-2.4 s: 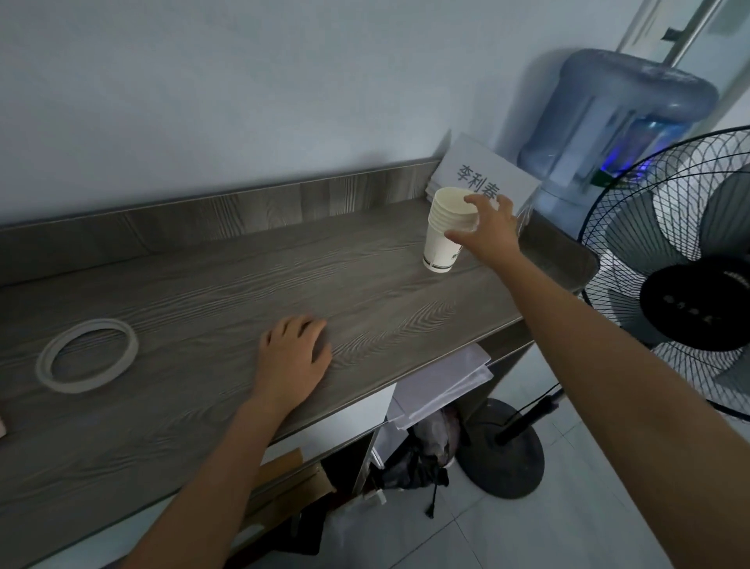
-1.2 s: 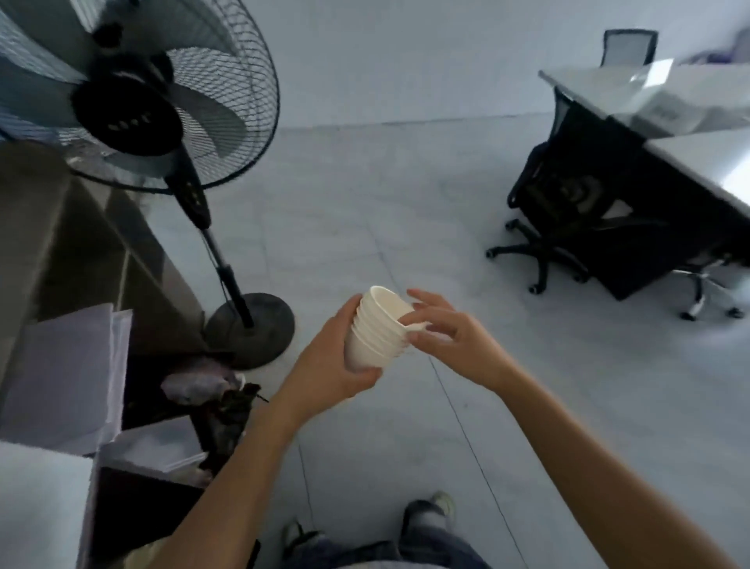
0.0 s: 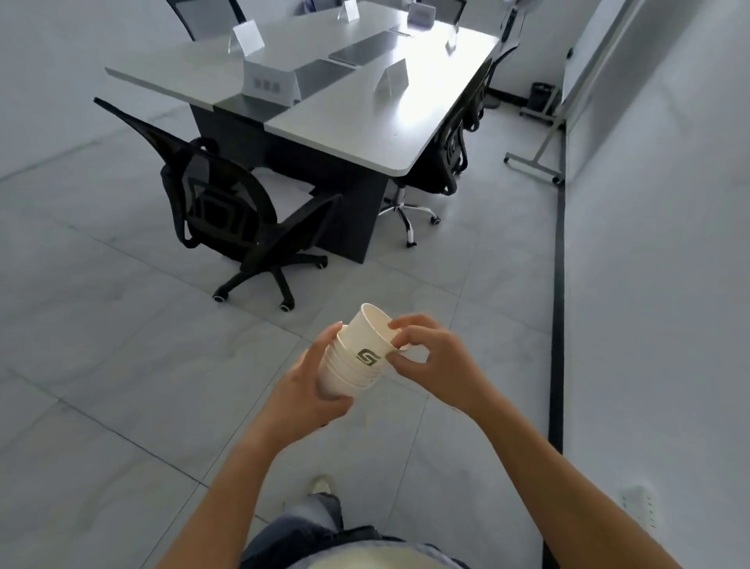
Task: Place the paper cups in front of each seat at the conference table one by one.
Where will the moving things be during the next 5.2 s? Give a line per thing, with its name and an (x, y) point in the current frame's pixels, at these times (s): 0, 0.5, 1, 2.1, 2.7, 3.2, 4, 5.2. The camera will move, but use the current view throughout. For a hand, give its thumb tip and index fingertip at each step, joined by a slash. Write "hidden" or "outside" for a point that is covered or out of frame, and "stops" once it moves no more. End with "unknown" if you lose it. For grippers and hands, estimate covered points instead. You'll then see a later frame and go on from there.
stack of white paper cups: (348, 364) (395, 242) (392, 180) (279, 97) (313, 86) (393, 97) (494, 104) (444, 60)
white paper cup: (368, 337) (418, 227) (422, 160) (322, 97) stops
white paper cup: hidden hidden hidden hidden hidden hidden (516, 108) (434, 74)
left hand: (353, 394)/(342, 324) (399, 268)/(395, 216) (399, 192)/(385, 157) (288, 102)/(266, 77) (320, 104)/(308, 72) (390, 110)/(394, 92) (492, 121)/(499, 90) (454, 56)/(439, 46)
right hand: (385, 356)/(386, 353) (418, 240)/(428, 230) (421, 163)/(428, 150) (318, 95)/(323, 84) (321, 85)/(323, 75) (393, 104)/(394, 98) (523, 101)/(533, 91) (437, 72)/(431, 61)

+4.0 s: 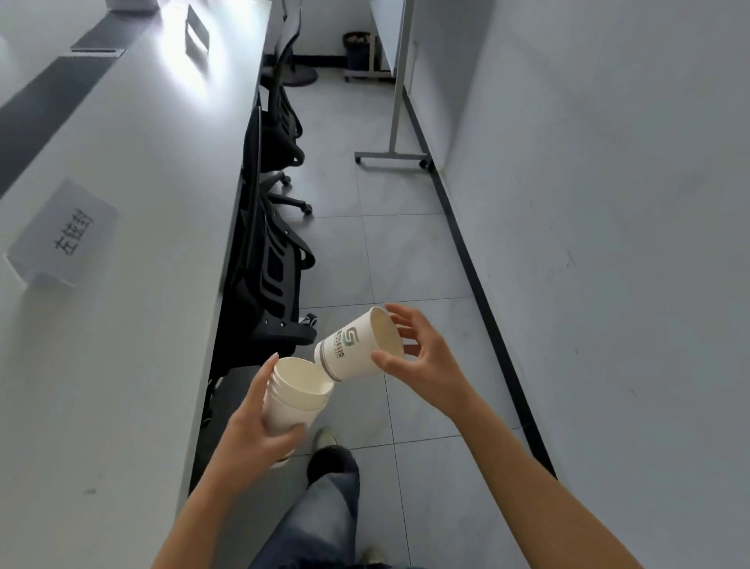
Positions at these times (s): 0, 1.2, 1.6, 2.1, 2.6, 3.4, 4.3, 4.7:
stack of white paper cups: (293, 401) (125, 194) (159, 183) (215, 121) (317, 57) (341, 3) outside outside
white paper cup: (357, 345) (158, 179) (156, 177) (163, 173) (163, 173) hidden hidden hidden
left hand: (314, 428)/(287, 354) (148, 192)/(86, 189) (178, 160)/(110, 200) (239, 136)/(190, 100) (336, 67)/(305, 38) (352, 15)/outside outside outside
right hand: (367, 356)/(379, 307) (158, 179)/(133, 157) (156, 178)/(126, 157) (228, 96)/(187, 91) (322, 66)/(294, 45) outside outside outside

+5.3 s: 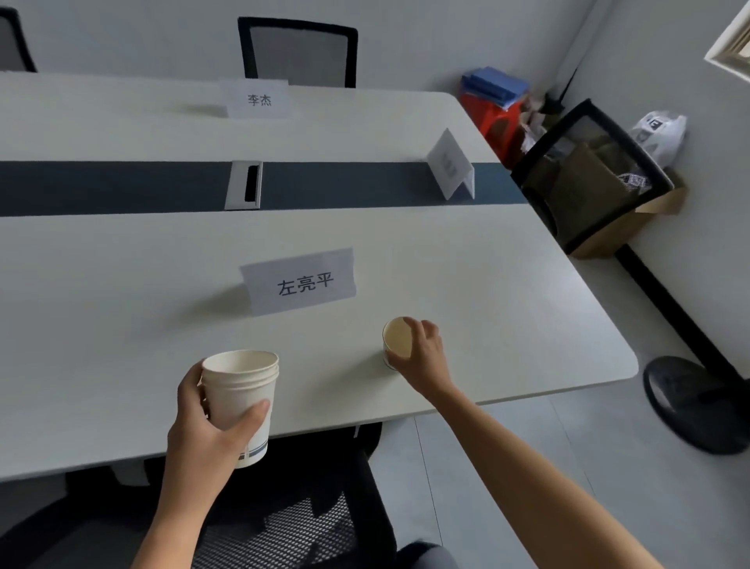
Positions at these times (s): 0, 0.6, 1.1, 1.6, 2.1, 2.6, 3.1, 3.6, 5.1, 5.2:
stack of white paper cups: (241, 402) (600, 331) outside outside outside (659, 106) (594, 57) (534, 62) (501, 60) (489, 59)
white paper cup: hidden hidden hidden hidden (728, 160) (631, 120) (576, 56) (487, 63) (453, 142) (453, 142)
left hand: (271, 403)/(219, 355) (611, 359)/(594, 298) outside outside outside (671, 111)/(651, 96) (604, 60)/(583, 50) (536, 63)/(527, 58) (497, 71)/(500, 46) (490, 68)/(480, 57)
right hand: (386, 354)/(405, 318) (615, 335)/(613, 291) outside outside outside (665, 96)/(650, 87) (609, 23)/(590, 22) (512, 32)/(506, 25) (505, 54)/(485, 51) (498, 52)/(479, 48)

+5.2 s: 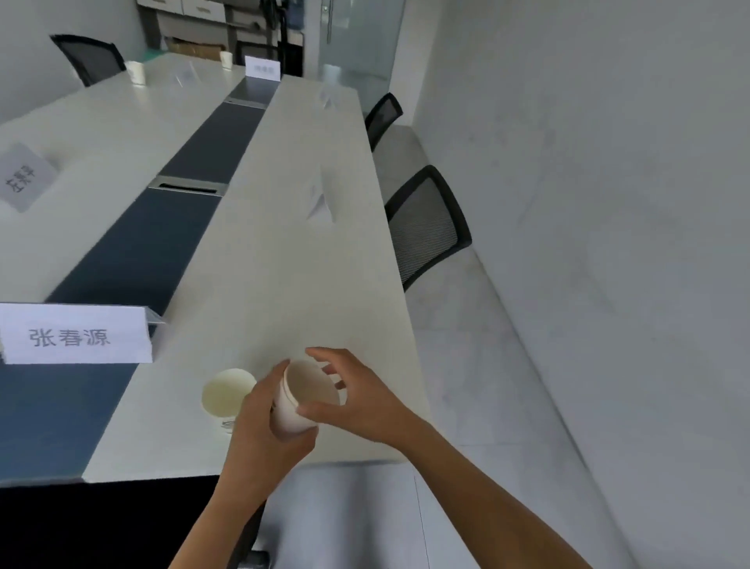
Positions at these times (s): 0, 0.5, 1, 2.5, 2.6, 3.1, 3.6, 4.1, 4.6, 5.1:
stack of white paper cups: (302, 399) (534, 377) (574, 320) (411, 152) (400, 156) (376, 156) (373, 142) (425, 99) (440, 99) (436, 92)
white paper cup: hidden hidden (577, 311) (418, 151) (405, 156) (359, 170) (358, 171) (358, 171) hidden hidden
left hand: (316, 431)/(297, 366) (551, 400)/(517, 346) (592, 337)/(566, 296) (422, 152)/(393, 146) (412, 155)/(383, 151) (383, 160)/(368, 150) (379, 149)/(369, 134) (434, 103)/(419, 94) (447, 101)/(432, 98) (435, 106)/(427, 100)
right hand: (295, 405)/(303, 346) (532, 385)/(527, 343) (589, 310)/(595, 280) (423, 146)/(417, 133) (410, 151)/(402, 137) (364, 168)/(352, 156) (367, 152)/(356, 142) (425, 94)/(418, 93) (441, 97)/(435, 92) (440, 84)/(439, 79)

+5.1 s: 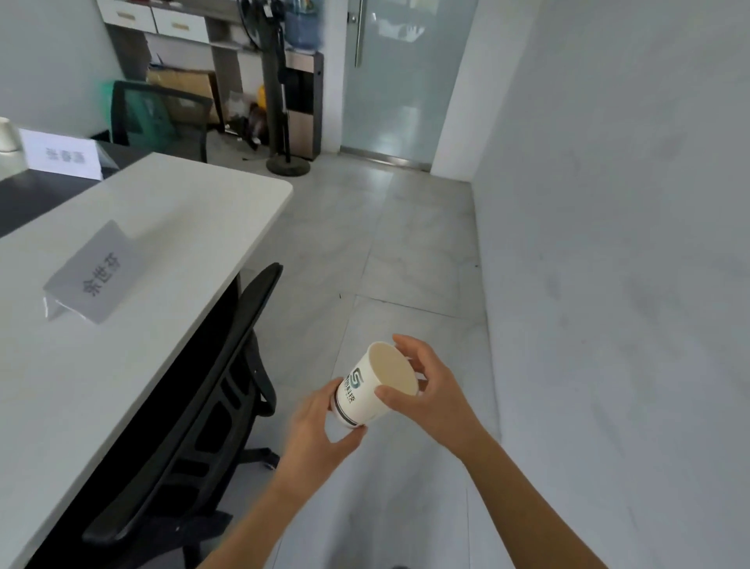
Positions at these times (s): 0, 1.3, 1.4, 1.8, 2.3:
stack of white paper cups: (374, 385) (306, 173) (292, 169) (207, 195) (159, 211)
left hand: (368, 428)/(347, 380) (250, 200)/(223, 197) (219, 206)/(189, 204) (157, 296)/(121, 310) (171, 297)/(128, 316)
right hand: (370, 393)/(388, 338) (300, 179)/(302, 158) (286, 174)/(289, 151) (204, 199)/(194, 178) (161, 219)/(143, 201)

